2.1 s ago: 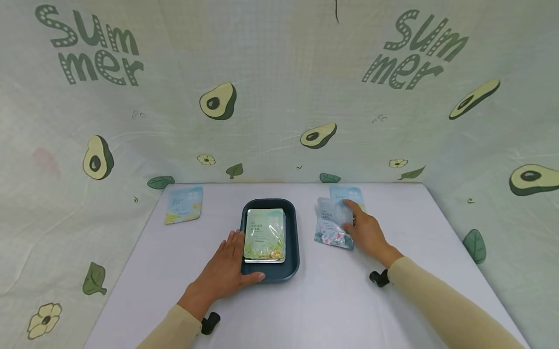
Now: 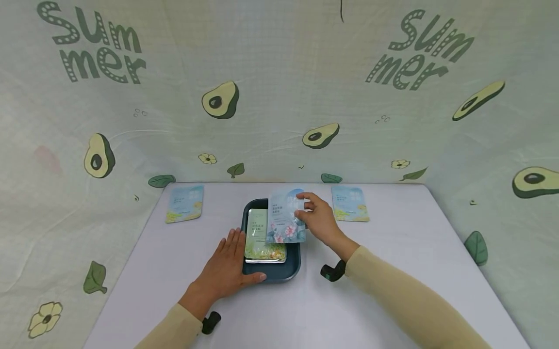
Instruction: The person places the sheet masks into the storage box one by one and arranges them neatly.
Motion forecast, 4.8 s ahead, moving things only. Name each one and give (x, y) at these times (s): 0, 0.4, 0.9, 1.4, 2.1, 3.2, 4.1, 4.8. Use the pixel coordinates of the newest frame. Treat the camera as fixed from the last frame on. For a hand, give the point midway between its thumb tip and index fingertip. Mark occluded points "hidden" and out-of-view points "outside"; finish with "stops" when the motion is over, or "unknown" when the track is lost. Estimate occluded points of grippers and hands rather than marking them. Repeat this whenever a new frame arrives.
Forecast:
blue sheet mask packet with pink flowers: (286, 217) (267, 227) (265, 230) stops
light blue and yellow sheet mask packet: (349, 204) (349, 204) (349, 204) (349, 204) (349, 204) (335, 223) stops
right hand: (297, 206) (277, 215) (275, 220) (292, 211) (354, 218) (342, 241) (346, 220) (341, 226)

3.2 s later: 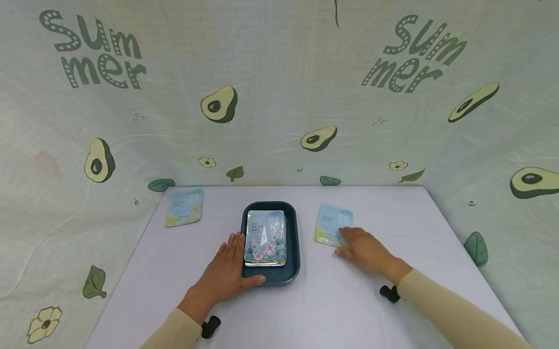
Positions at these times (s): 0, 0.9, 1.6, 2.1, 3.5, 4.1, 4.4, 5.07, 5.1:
light blue and yellow sheet mask packet: (334, 225) (334, 226) (333, 226) (328, 228) (325, 219) (302, 209) (274, 223) (266, 231) (266, 231)
right hand: (341, 243) (345, 222) (340, 228) (337, 227) (338, 212) (316, 202) (286, 215) (275, 225) (275, 225)

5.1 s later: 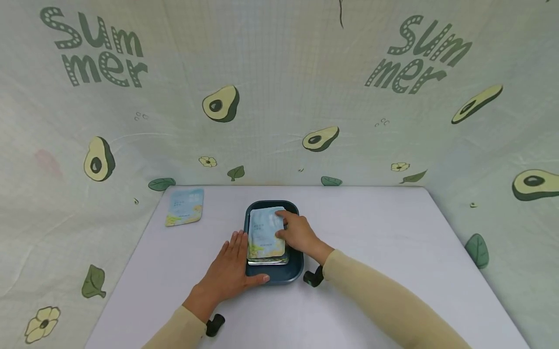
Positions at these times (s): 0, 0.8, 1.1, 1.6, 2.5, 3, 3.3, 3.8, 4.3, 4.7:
light blue and yellow sheet mask packet: (185, 207) (185, 207) (185, 207) (185, 207) (185, 206) (189, 209) (204, 218) (212, 232) stops
right hand: (276, 225) (300, 227) (295, 246) (291, 258) (290, 259) unknown

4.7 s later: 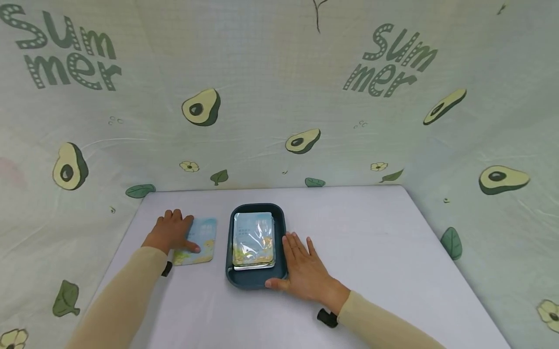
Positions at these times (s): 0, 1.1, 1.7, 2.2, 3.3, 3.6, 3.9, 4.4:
light blue and yellow sheet mask packet: (196, 240) (194, 232) (204, 225) (205, 224) (209, 218) (234, 226) (248, 232) (254, 234)
left hand: (192, 238) (185, 228) (189, 221) (193, 221) (197, 211) (224, 218) (240, 223) (246, 226)

